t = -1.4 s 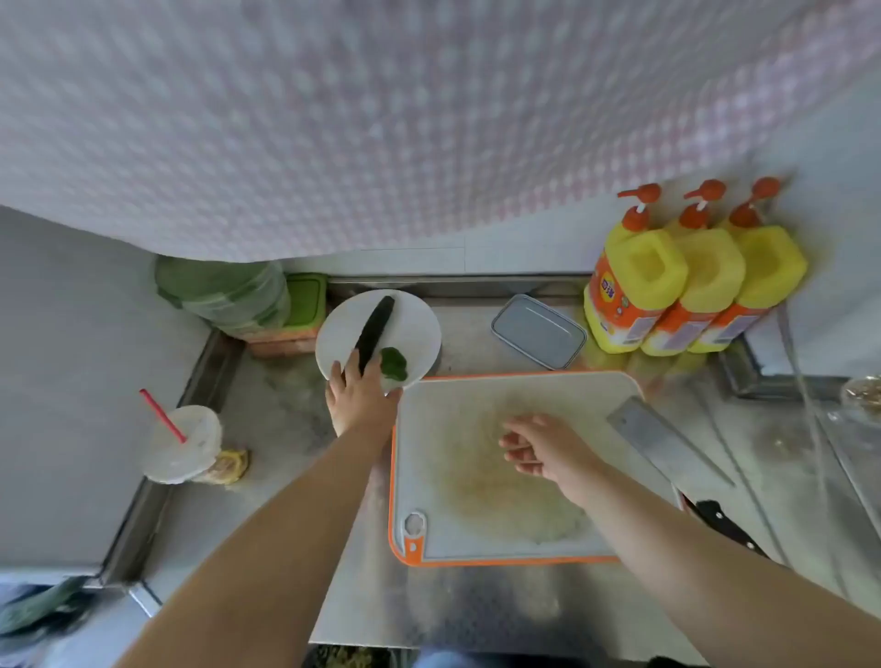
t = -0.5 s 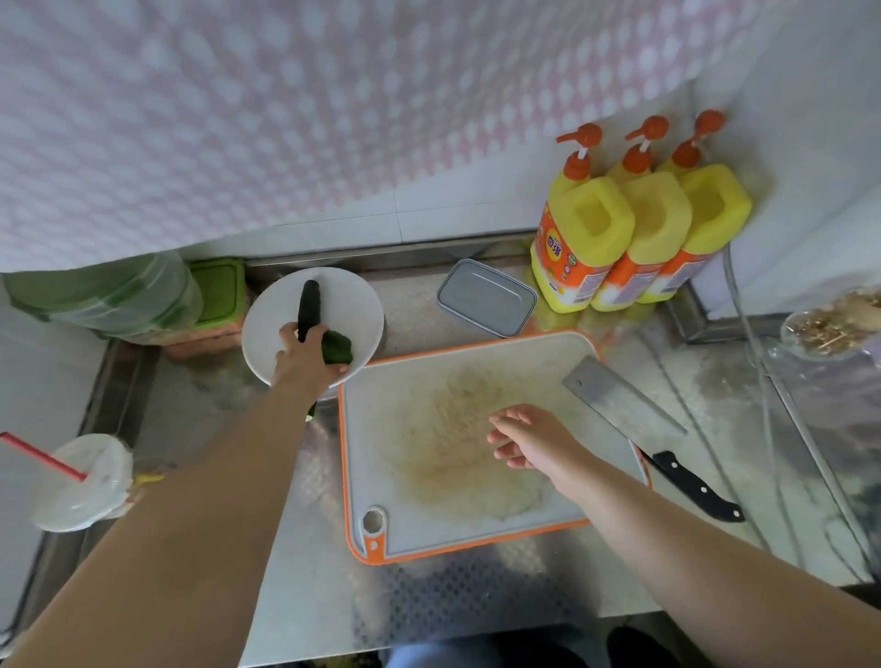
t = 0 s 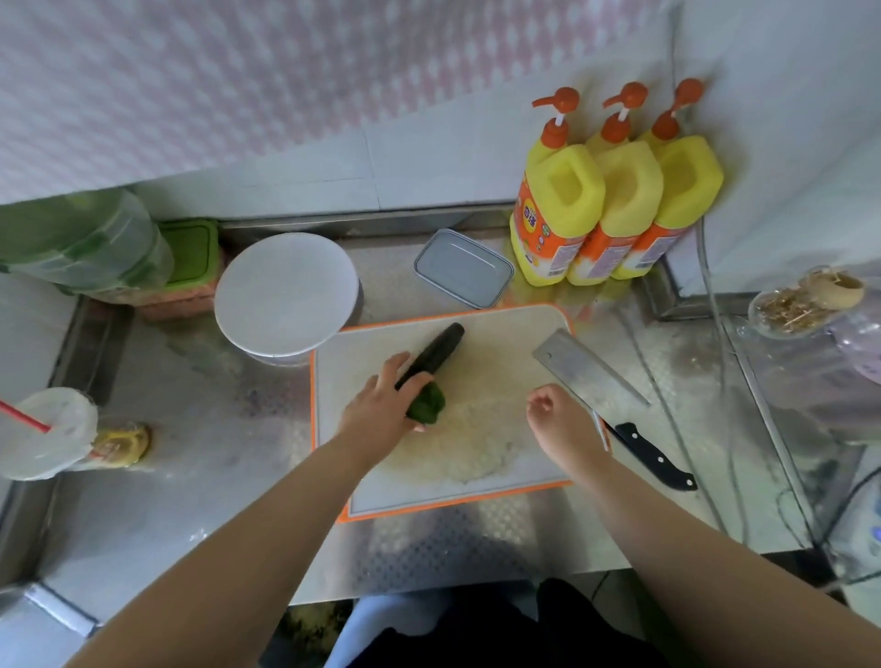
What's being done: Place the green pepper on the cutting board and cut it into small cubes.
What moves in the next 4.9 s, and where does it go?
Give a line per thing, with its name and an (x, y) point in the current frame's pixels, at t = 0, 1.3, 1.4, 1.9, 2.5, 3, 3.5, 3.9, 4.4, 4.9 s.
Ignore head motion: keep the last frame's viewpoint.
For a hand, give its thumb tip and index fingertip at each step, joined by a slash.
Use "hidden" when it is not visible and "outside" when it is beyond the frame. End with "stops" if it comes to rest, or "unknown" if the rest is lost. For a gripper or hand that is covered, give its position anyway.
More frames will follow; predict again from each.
dark green cucumber: (413, 372) (396, 399) stops
green pepper: (427, 404) (444, 424) (464, 426) (480, 436) (485, 441) (475, 440) (479, 439) (478, 439) (463, 439) (462, 441)
black-handled cleaver: (600, 393) (580, 382) (583, 396) (518, 432) (512, 421) (513, 421) (509, 428) (503, 425) (501, 425) (487, 428)
left hand: (421, 429)/(424, 376) (443, 424)/(441, 397) (461, 427)/(459, 401) (471, 445)/(472, 442) (476, 434)/(476, 431) (473, 440)/(462, 415) (487, 450)/(468, 429) (476, 419)/(472, 425) (452, 428)/(448, 416) (441, 422)/(445, 417)
right hand: (533, 406)/(526, 402) (583, 428)/(599, 415) (586, 429)/(592, 418) (548, 464)/(548, 470) (534, 459)/(538, 473) (533, 459)/(535, 468) (531, 465)/(536, 477) (529, 461)/(536, 475) (527, 459)/(533, 474) (517, 463)/(520, 469)

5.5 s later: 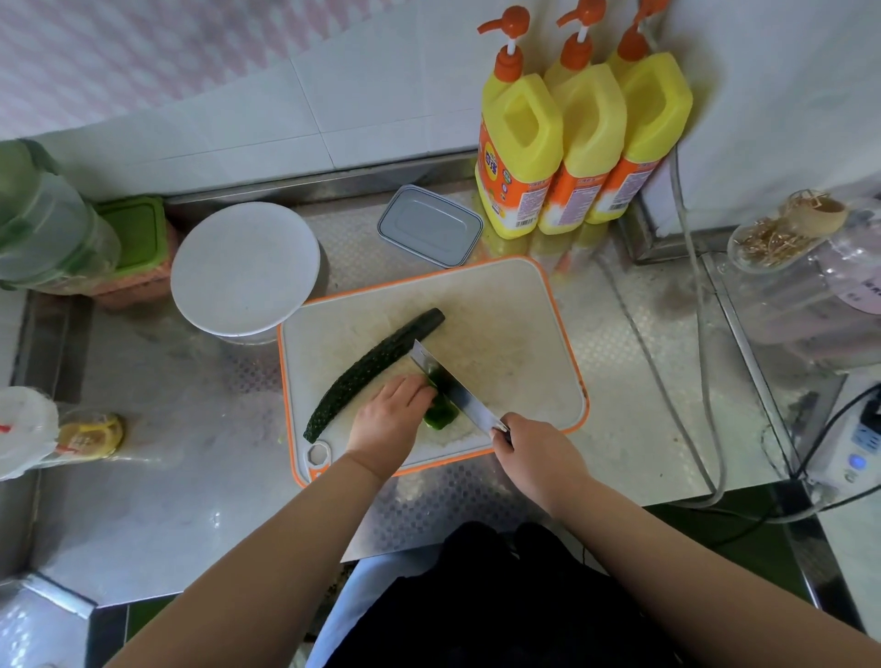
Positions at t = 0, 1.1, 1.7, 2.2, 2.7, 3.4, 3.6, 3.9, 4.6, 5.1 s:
black-handled cleaver: (458, 393) (439, 392) (448, 396) (449, 395) (440, 390) (436, 386) (447, 381) (450, 383) (437, 386) (445, 392)
left hand: (415, 402)/(427, 393) (419, 422)/(424, 410) (419, 417)/(425, 408) (418, 420)/(427, 410) (420, 419)/(428, 411) (422, 425)/(428, 418) stops
right hand: (496, 423)/(509, 441) (503, 425)/(504, 429) (494, 424)/(504, 435) (491, 423)/(501, 432) (483, 423)/(482, 421) (472, 418)/(480, 426) (479, 408)/(493, 418) (485, 415)/(497, 429) (471, 419)/(478, 424) (478, 427)/(488, 430)

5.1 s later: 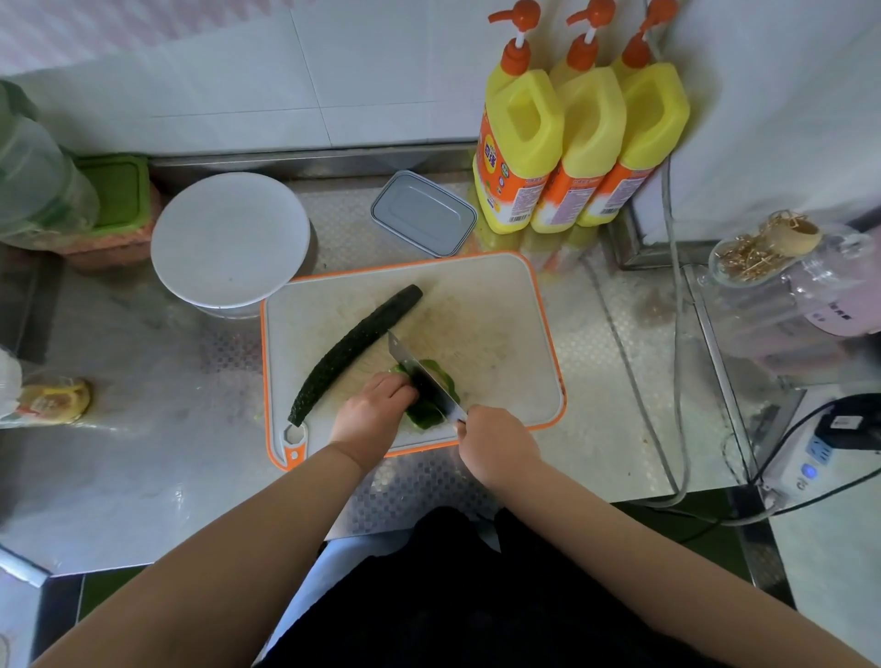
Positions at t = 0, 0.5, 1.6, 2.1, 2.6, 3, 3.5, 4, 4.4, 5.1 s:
black-handled cleaver: (428, 380) (424, 374) (422, 382) (412, 374) (442, 366) (426, 383) (415, 376) (413, 375) (437, 370) (419, 387)
left hand: (396, 412)/(410, 399) (396, 412)/(414, 396) (420, 408)/(419, 401) (418, 408)/(418, 401) (406, 417)/(416, 412) (416, 411)/(415, 408) (415, 409)/(415, 406) (403, 425)/(414, 409) (404, 436)/(414, 417) (408, 420)/(414, 411)

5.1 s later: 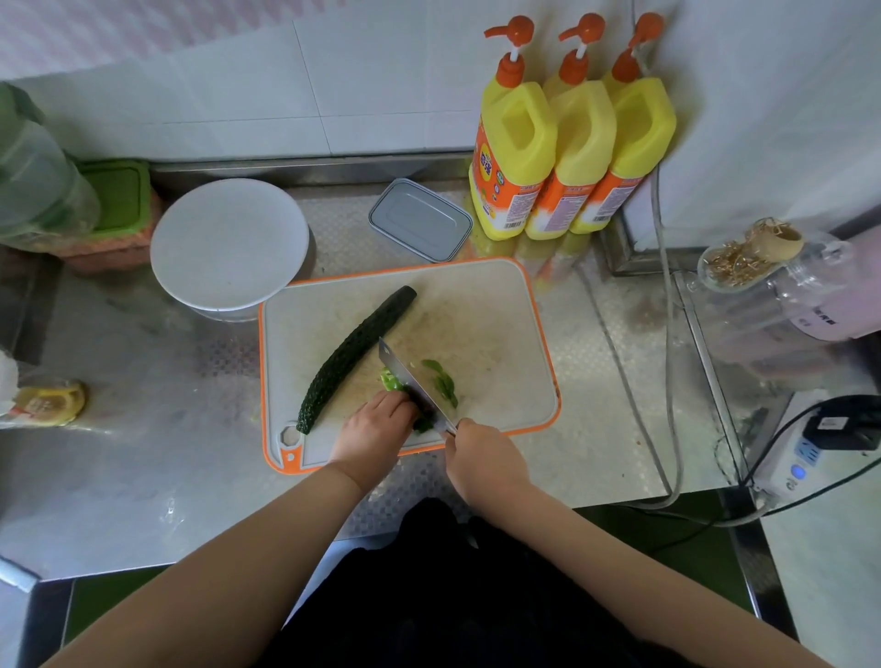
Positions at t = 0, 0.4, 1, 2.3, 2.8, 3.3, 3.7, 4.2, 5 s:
black-handled cleaver: (416, 388) (411, 383) (413, 378) (427, 380) (417, 384) (410, 377) (411, 375) (431, 394) (435, 390)
left hand: (405, 422)/(411, 413) (402, 430)/(412, 413) (391, 437)/(410, 419) (414, 415)/(414, 409) (414, 405)/(414, 404) (412, 406)/(415, 404) (407, 412)/(413, 407) (409, 416)/(412, 415) (393, 426)/(412, 415)
right hand: (447, 424)/(458, 432) (450, 429)/(452, 433) (440, 415)/(454, 427) (457, 418)/(468, 432) (452, 426)/(461, 433) (448, 420)/(449, 426) (441, 413)/(452, 425) (462, 431)/(476, 444) (466, 428)/(479, 442)

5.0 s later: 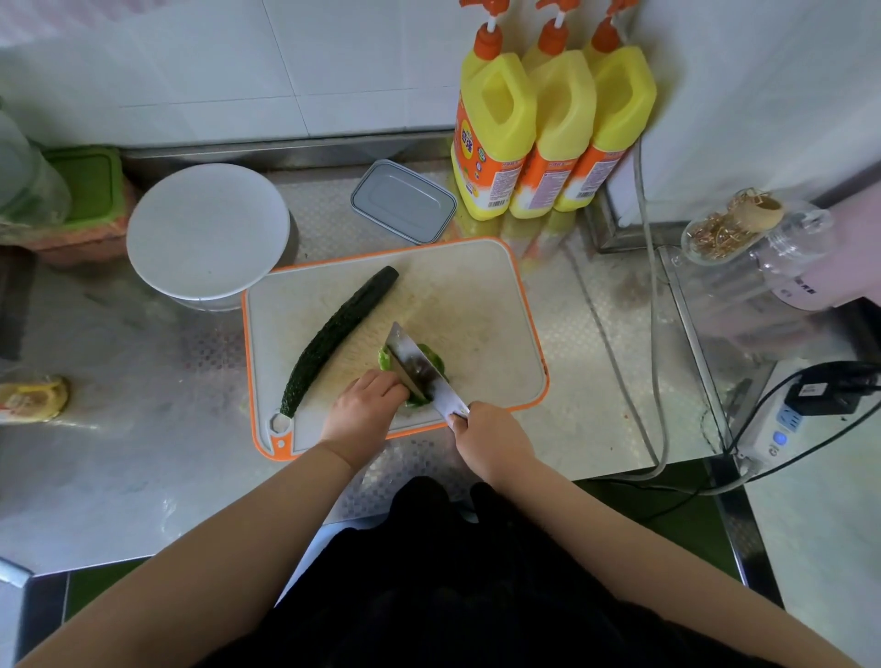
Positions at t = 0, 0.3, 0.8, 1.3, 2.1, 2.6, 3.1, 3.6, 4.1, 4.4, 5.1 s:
green pepper: (417, 372) (408, 393) (442, 360) (442, 360) (443, 360) (443, 359) (446, 355) (443, 358) (442, 359) (444, 350) (445, 359)
black-handled cleaver: (424, 372) (452, 356) (410, 358) (406, 368) (413, 362) (407, 356) (427, 346) (412, 358) (409, 352) (413, 333) (416, 356)
left hand: (384, 410)/(401, 398) (381, 408)/(402, 399) (389, 398)/(402, 393) (390, 394)/(406, 387) (407, 391)/(421, 385) (404, 395)/(422, 388) (399, 401)/(416, 393) (404, 392)/(415, 389) (407, 396)/(419, 387) (406, 387)/(416, 386) (376, 372)/(382, 369)
right hand: (456, 408)/(469, 422) (474, 397)/(485, 410) (442, 397)/(453, 409) (438, 406)/(451, 414) (452, 407)/(458, 406) (449, 403)/(450, 401) (454, 384)/(466, 399) (448, 400)/(456, 407) (445, 399)/(449, 401) (433, 372)/(446, 388) (439, 398)/(451, 420)

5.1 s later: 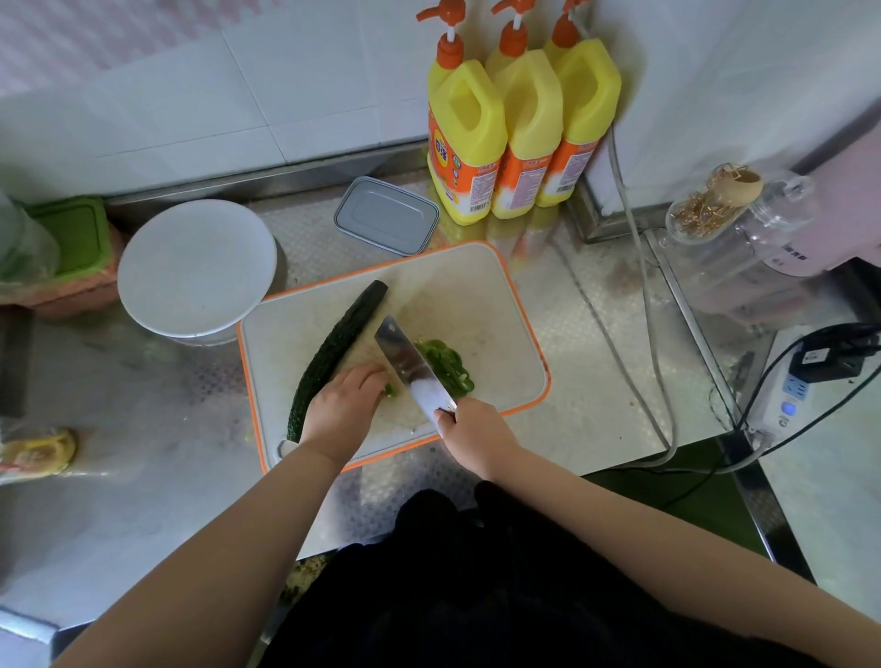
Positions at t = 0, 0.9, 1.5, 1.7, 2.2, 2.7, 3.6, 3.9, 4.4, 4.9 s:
black-handled cleaver: (414, 368) (416, 372) (411, 378) (409, 377) (412, 369) (433, 355) (450, 413) (437, 408) (449, 411) (451, 410)
left hand: (377, 388)/(382, 384) (396, 399)/(399, 397) (387, 403)/(403, 395) (388, 404)/(403, 394) (393, 403)/(402, 397) (413, 397)/(417, 383) (423, 373)/(438, 378) (406, 341)/(417, 334) (415, 372)/(419, 374) (402, 359)/(413, 357)
right hand: (442, 407)/(456, 427) (450, 405)/(465, 415) (449, 410)/(462, 416) (451, 416)/(457, 414) (443, 400)/(459, 409) (460, 391)/(473, 406) (466, 422)/(480, 400) (476, 424)/(490, 405) (497, 480)/(518, 448) (504, 468)/(523, 443)

